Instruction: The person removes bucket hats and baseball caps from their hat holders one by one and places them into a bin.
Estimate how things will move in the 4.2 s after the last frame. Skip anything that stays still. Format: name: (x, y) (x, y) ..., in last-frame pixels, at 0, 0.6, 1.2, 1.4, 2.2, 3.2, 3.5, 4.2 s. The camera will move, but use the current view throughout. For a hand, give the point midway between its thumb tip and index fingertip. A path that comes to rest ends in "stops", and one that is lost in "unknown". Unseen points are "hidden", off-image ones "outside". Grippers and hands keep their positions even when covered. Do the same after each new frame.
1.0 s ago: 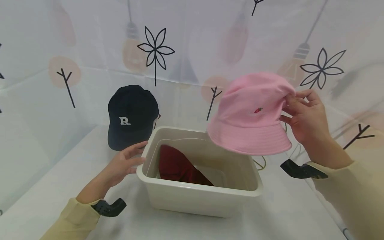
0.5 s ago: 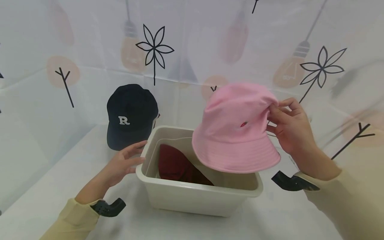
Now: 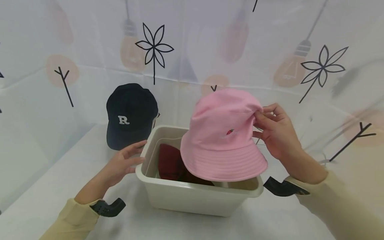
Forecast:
pink bucket hat: (224, 136) (217, 147) (211, 146) (207, 147) (191, 145) (178, 151) (176, 156) (182, 160)
right hand: (265, 113) (257, 119) (245, 120) (236, 120) (204, 134) (187, 160) (187, 171) (195, 177)

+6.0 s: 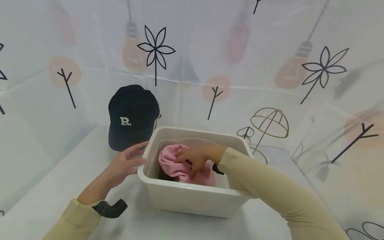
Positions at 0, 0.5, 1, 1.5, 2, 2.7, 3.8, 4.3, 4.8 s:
right hand: (185, 172) (185, 158) (196, 145) (214, 152) (234, 163) (256, 165) (259, 154) stops

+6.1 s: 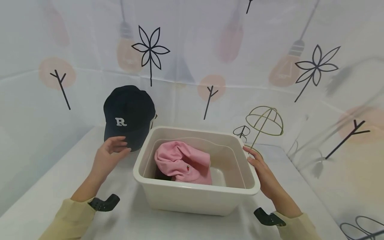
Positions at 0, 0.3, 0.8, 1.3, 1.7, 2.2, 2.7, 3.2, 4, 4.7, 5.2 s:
black baseball cap with letter R: (129, 118) (129, 118) (129, 118) (129, 118) (129, 118) (129, 118) (129, 118) (130, 118) (129, 117) (124, 107) (120, 98)
left hand: (132, 144) (128, 141) (124, 134) (119, 126) (119, 121) (119, 117) (122, 114) (121, 113) (119, 111) (111, 101) (106, 92)

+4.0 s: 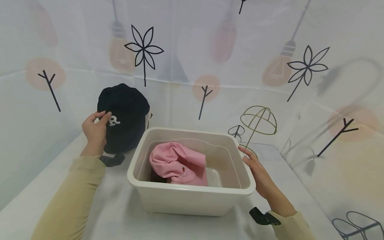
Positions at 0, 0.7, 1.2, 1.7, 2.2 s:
black baseball cap with letter R: (123, 117) (117, 107) (113, 98) (115, 91) (126, 87)
left hand: (112, 112) (103, 101) (98, 92) (97, 84) (108, 80)

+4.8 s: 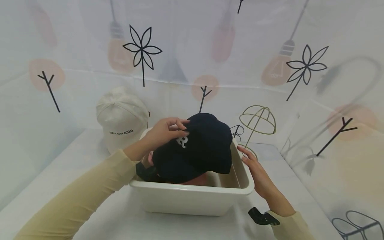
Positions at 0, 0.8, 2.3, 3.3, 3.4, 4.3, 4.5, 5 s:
black baseball cap with letter R: (195, 148) (190, 164) (189, 169) stops
left hand: (191, 134) (193, 156) (193, 150) (168, 139) (165, 138) (123, 138) (118, 138) (111, 131)

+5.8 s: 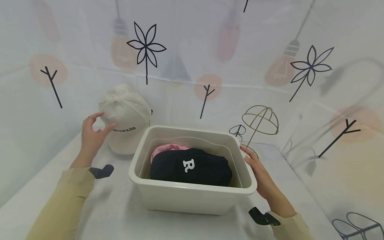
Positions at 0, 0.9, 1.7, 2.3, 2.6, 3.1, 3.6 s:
white Colorado baseball cap: (125, 118) (126, 118) (126, 117) (125, 112) (123, 104) (120, 92) (122, 83)
left hand: (111, 118) (111, 110) (108, 108) (104, 97) (101, 88) (96, 76) (94, 66)

